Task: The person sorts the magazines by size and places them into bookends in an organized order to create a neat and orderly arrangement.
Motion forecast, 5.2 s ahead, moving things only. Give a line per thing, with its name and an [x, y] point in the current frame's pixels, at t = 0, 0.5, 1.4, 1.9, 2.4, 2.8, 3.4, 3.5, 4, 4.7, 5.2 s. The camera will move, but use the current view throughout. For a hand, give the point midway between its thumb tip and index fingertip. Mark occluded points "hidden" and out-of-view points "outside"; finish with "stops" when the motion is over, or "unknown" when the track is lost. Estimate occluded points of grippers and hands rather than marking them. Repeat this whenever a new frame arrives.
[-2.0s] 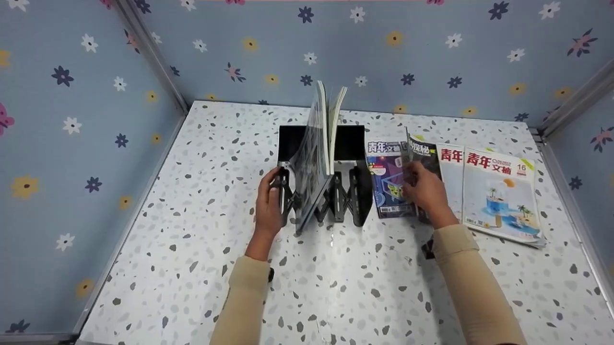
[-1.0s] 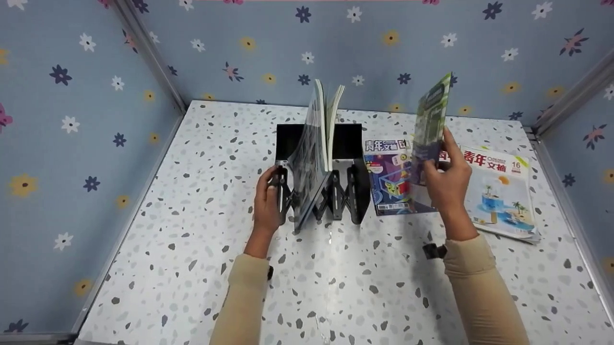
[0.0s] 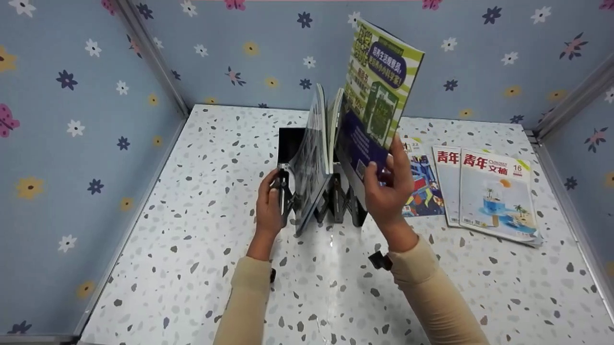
green magazine with a dark front cover: [374, 113] [354, 124] [339, 142] [339, 150] [341, 156] [344, 159] [343, 159] [342, 160] [343, 165] stops
right hand: [377, 148] [352, 159] [333, 180] [334, 187] [338, 191] [338, 186] [339, 183] [339, 184] [339, 192] [339, 197] [366, 190]

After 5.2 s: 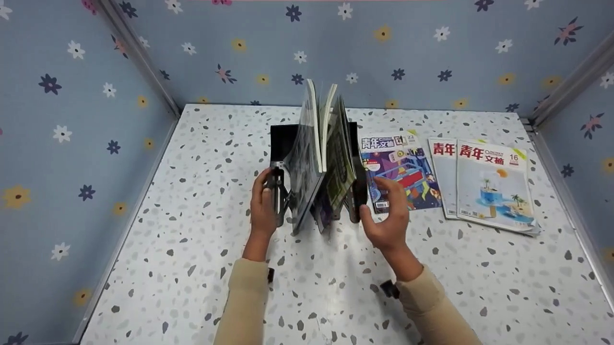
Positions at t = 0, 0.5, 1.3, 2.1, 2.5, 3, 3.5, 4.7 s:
purple cartoon magazine with a yellow back: [400, 172] [400, 172] [400, 172] [401, 171] [402, 169] [404, 165] [404, 164] [398, 137]
right hand: [361, 187] [368, 182] [368, 196] [371, 188] [375, 183] [380, 172] [380, 166] [403, 151]

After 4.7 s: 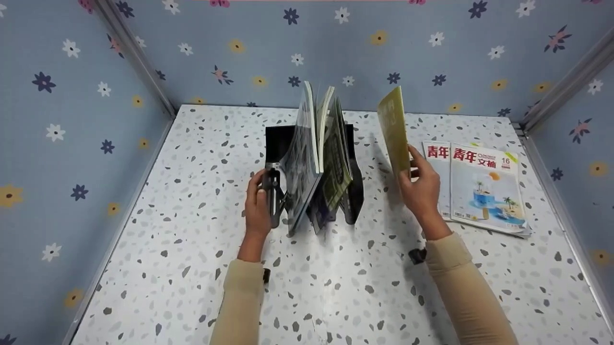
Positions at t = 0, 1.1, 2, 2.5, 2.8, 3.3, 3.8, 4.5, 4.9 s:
purple cartoon magazine with a yellow back: [394, 139] [364, 116] [372, 114] [358, 125] [351, 134] [345, 141] [339, 145] [335, 158] [343, 154]
right hand: [399, 153] [375, 162] [367, 162] [351, 167] [344, 171] [338, 179] [335, 180] [335, 189] [335, 188]

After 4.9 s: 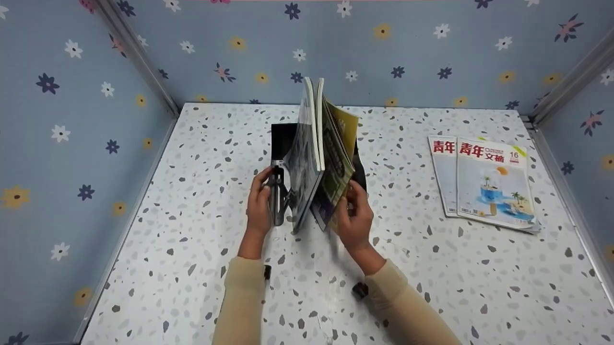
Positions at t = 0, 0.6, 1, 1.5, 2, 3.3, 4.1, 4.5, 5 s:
purple cartoon magazine with a yellow back: [346, 150] [355, 156] [359, 157] [362, 159] [367, 162] stops
right hand: [339, 185] [340, 189] [339, 192] [333, 202] [333, 205] [413, 181] [451, 190] [454, 198] [454, 199]

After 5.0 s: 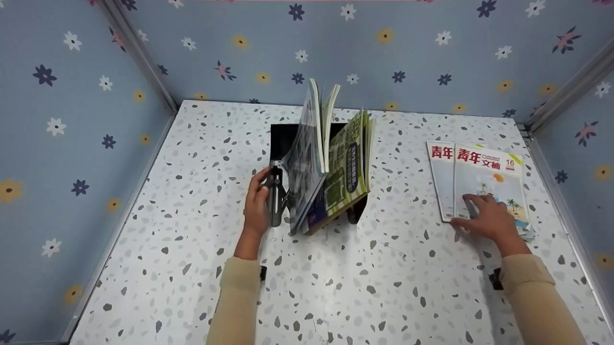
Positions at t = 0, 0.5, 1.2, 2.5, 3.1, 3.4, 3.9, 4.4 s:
white magazine with a dark brown back: [491, 190] [493, 189] [492, 188] [493, 182] [481, 179] [482, 177] [496, 171] [497, 153]
right hand: [451, 205] [453, 201] [456, 196] [461, 181] [472, 173] [476, 171] [494, 170] [497, 160]

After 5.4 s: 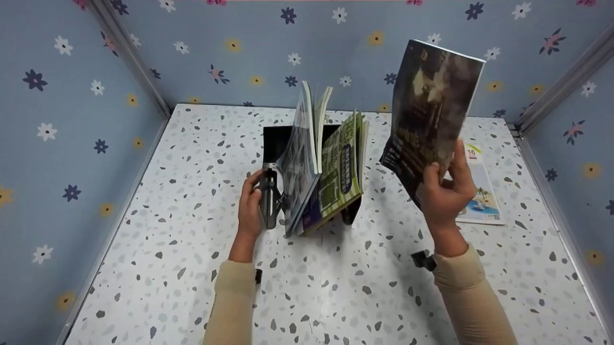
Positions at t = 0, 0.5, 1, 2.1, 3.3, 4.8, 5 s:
white magazine with a dark brown back: [430, 120] [416, 107] [391, 112] [378, 138] [377, 148] [372, 154] [372, 152]
right hand: [441, 150] [418, 155] [393, 156] [371, 173] [359, 179] [371, 163] [369, 167]

